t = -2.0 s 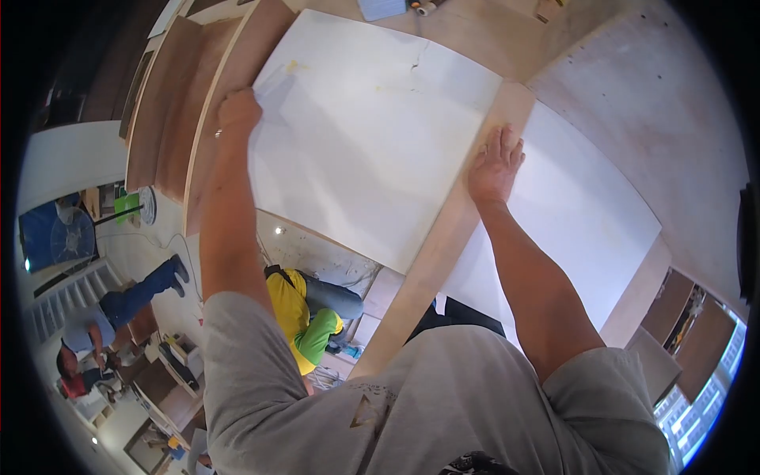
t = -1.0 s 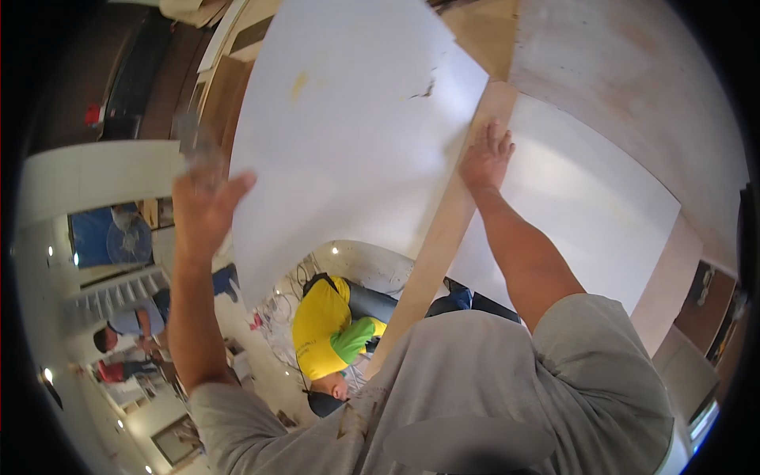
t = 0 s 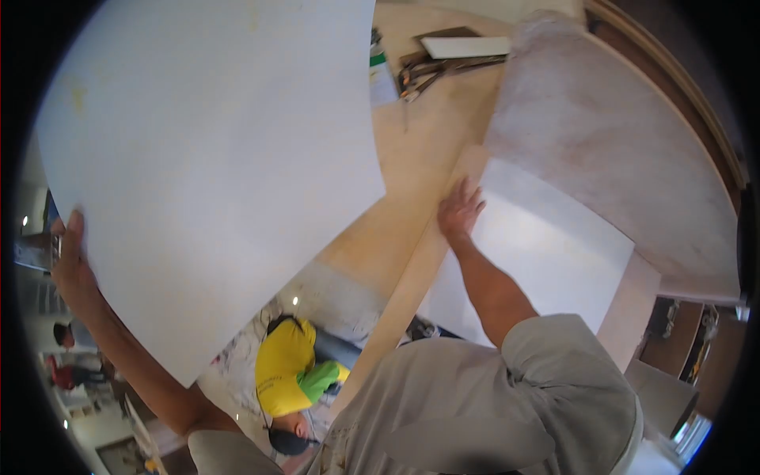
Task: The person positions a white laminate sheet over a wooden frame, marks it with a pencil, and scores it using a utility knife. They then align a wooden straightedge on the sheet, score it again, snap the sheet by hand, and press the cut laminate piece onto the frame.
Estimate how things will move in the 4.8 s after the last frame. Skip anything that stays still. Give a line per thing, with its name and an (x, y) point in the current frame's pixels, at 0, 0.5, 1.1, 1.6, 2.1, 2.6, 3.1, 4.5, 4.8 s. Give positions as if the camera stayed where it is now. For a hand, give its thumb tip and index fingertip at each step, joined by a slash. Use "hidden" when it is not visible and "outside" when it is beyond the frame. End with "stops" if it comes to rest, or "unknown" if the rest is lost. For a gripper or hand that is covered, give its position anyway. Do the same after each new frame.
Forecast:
white laminate sheet with a crack and yellow stains: (214, 160) (271, 109) (507, 138) hidden (742, 254) (723, 235) stops
white laminate sheet: (534, 255) (534, 255) (534, 255) (534, 255) (534, 255) (534, 255) (534, 255) (503, 266) (481, 271)
long wooden straightedge: (423, 267) (412, 303) (412, 303) (412, 303) (412, 303) (412, 303) (429, 299) (564, 272) (567, 269)
silver utility knife: (43, 247) (67, 275) (144, 290) (590, 48) (387, 300) (362, 332) (368, 380) (439, 324) (403, 325)
left hand: (70, 217)/(73, 204) (89, 253)/(102, 228) (188, 252)/(198, 208) (626, 54)/(595, 75) (398, 301)/(390, 306) (370, 336)/(374, 338) (375, 382)/(369, 381) (457, 327)/(455, 333) (422, 324)/(423, 329)
right hand: (444, 200)/(460, 182) (457, 348)/(407, 272) (624, 388)/(622, 340) unknown

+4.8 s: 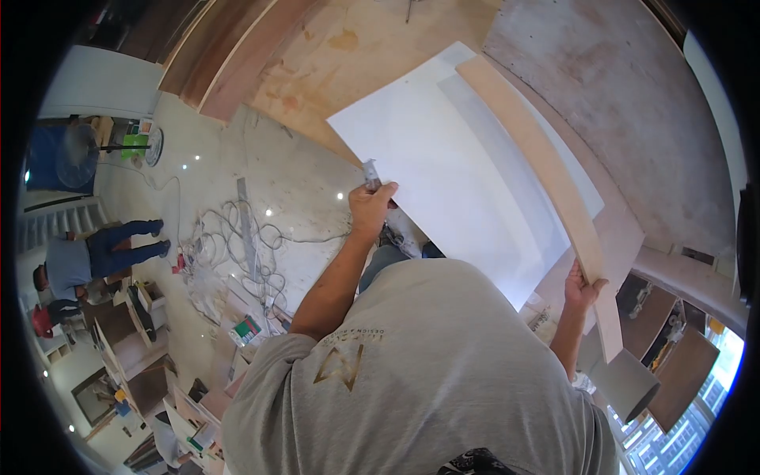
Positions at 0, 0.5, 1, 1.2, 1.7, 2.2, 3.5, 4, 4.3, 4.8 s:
white laminate sheet: (463, 172) (335, 143) (264, 124) (245, 113) (293, 129) (406, 74) (398, 164) (387, 152) (360, 73) (272, 63)
long wooden straightedge: (556, 184) (555, 177) (533, 125) stops
silver utility knife: (373, 180) (217, 183) (145, 167) (120, 183) (134, 162) (252, 12) (302, 74) (301, 70) (225, 21) (186, 48)
left hand: (395, 182)/(394, 190) (236, 170)/(242, 182) (163, 151)/(164, 152) (138, 164)/(141, 167) (149, 159)/(153, 163) (265, 17)/(264, 26) (290, 83)/(294, 83) (294, 79)/(296, 81) (222, 33)/(226, 35) (183, 57)/(185, 56)
right hand: (610, 279)/(598, 259) (596, 254)/(585, 238) (508, 151)/(504, 148) (439, 91)/(461, 76) (398, 104)/(391, 115) (505, 136)/(498, 139) (413, 246)/(415, 239) (411, 227)/(414, 227) (396, 137)/(403, 135) (276, 25)/(289, 33)

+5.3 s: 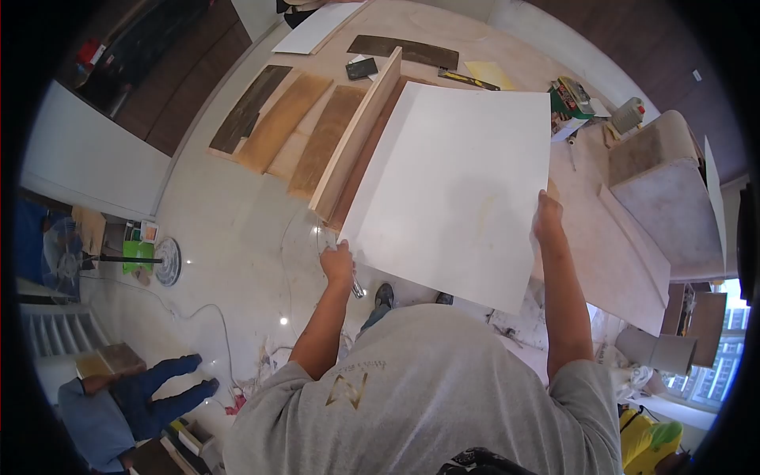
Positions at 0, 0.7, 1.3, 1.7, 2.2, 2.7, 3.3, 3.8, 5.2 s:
white laminate sheet: (451, 190) (437, 190) (431, 190) (430, 186) (426, 185) (441, 180) (447, 181) (481, 191) (436, 190)
silver utility knife: (347, 273) (343, 257) (344, 257) (334, 254) (336, 261) (331, 252) (335, 261) (342, 256) (309, 251)
left hand: (345, 239)/(346, 247) (343, 235)/(342, 241) (332, 227)/(328, 235) (329, 227)/(326, 232) (331, 231)/(331, 239) (332, 227)/(333, 234) (338, 230)/(338, 235) (360, 245)/(355, 250) (312, 231)/(310, 234)
right hand: (540, 188)/(535, 190) (516, 179)/(519, 182) (520, 172)/(521, 178) (516, 173)/(531, 178) (512, 177)/(522, 180) (513, 167)/(514, 159) (512, 173)/(511, 180) (570, 190)/(563, 193) (527, 203)/(519, 204)

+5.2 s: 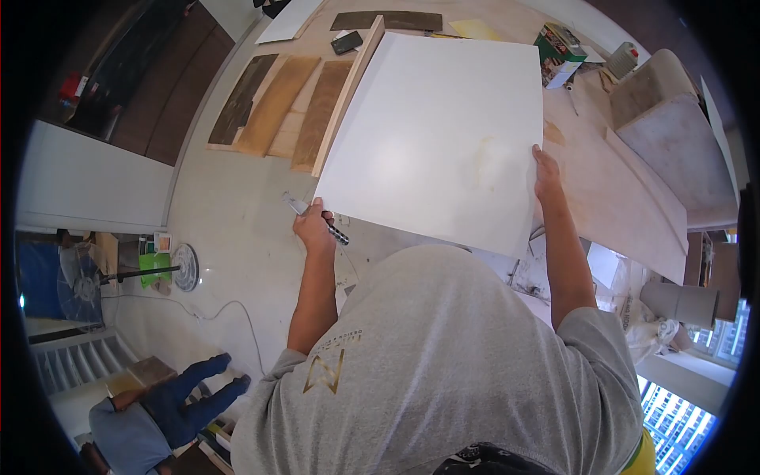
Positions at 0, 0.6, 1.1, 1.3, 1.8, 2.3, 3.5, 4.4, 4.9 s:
white laminate sheet: (437, 140) (435, 139) (468, 141) (477, 149) (481, 168) (490, 169) (498, 183) (424, 291) (399, 308)
silver utility knife: (318, 221) (311, 212) (337, 226) (344, 212) (369, 174) (303, 155) (317, 131) stops
left hand: (318, 198)/(316, 202) (318, 193)/(313, 197) (348, 214)/(344, 216) (350, 211)/(344, 221) (371, 183)/(367, 188) (303, 125)/(303, 126) (383, 216)/(373, 227) (332, 312)/(327, 327) (314, 320)/(306, 335)
right hand: (533, 145)/(524, 148) (533, 148)/(526, 151) (567, 160)/(563, 172) (570, 174)/(566, 186) (576, 192)/(570, 206) (579, 198)/(572, 209) (587, 240)/(572, 240) (514, 336)/(505, 334) (482, 342)/(472, 348)

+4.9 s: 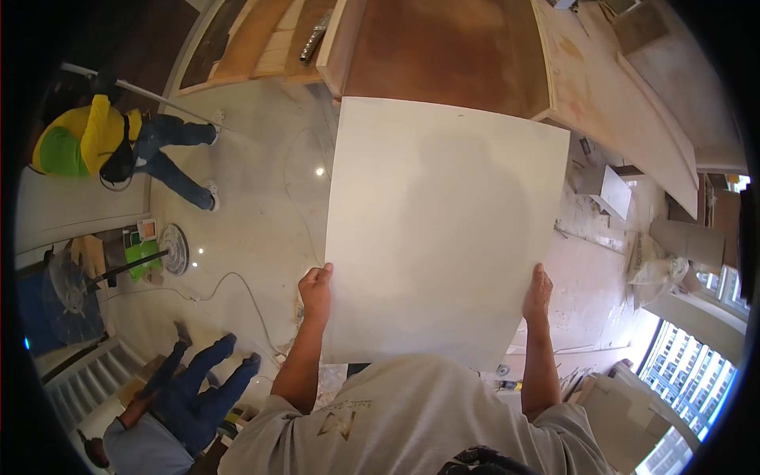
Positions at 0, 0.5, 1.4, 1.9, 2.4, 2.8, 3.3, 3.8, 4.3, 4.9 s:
white laminate sheet: (439, 232) (437, 238) (449, 239) (442, 236) (435, 238) (426, 246) (431, 242) (429, 249) (420, 253) (420, 253)
yellow pencil: hidden hidden hidden hidden hidden hidden hidden hidden (305, 244) (297, 308)
left hand: (329, 265)/(323, 286) (336, 266)/(335, 273) unknown
right hand: (541, 265)/(525, 275) (533, 259)/(517, 264) (534, 269)/(524, 274) (526, 269)/(524, 260) (538, 265)/(520, 266) (544, 248)/(525, 240) (548, 168)/(533, 180) (541, 174)/(542, 164) (543, 160)/(535, 164) (542, 161)/(537, 168)

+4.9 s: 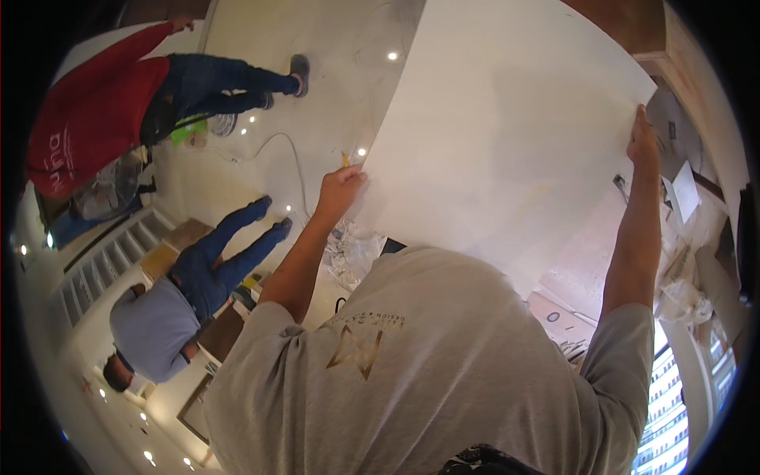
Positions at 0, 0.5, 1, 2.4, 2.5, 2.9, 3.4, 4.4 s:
white laminate sheet: (499, 137) (505, 124) (518, 129) (534, 132) (535, 133) (536, 132) (537, 133) (544, 82)
yellow pencil: (346, 160) (488, 80) (614, 54) (629, 55) (629, 55) (629, 55) (631, 57) hidden
left hand: (362, 176)/(359, 170) (477, 67)/(475, 66) (627, 57)/(620, 57) (635, 61)/(633, 58) (635, 62)/(633, 60) (634, 61)/(633, 60) (638, 63)/(636, 61) (346, 34)/(350, 61)
right hand: (642, 107)/(633, 113) (639, 107)/(622, 112) (641, 108)/(624, 112) (644, 109)/(626, 119) (645, 110)/(626, 119) (645, 110)/(626, 119) (646, 110)/(627, 120) (694, 166)/(697, 144)

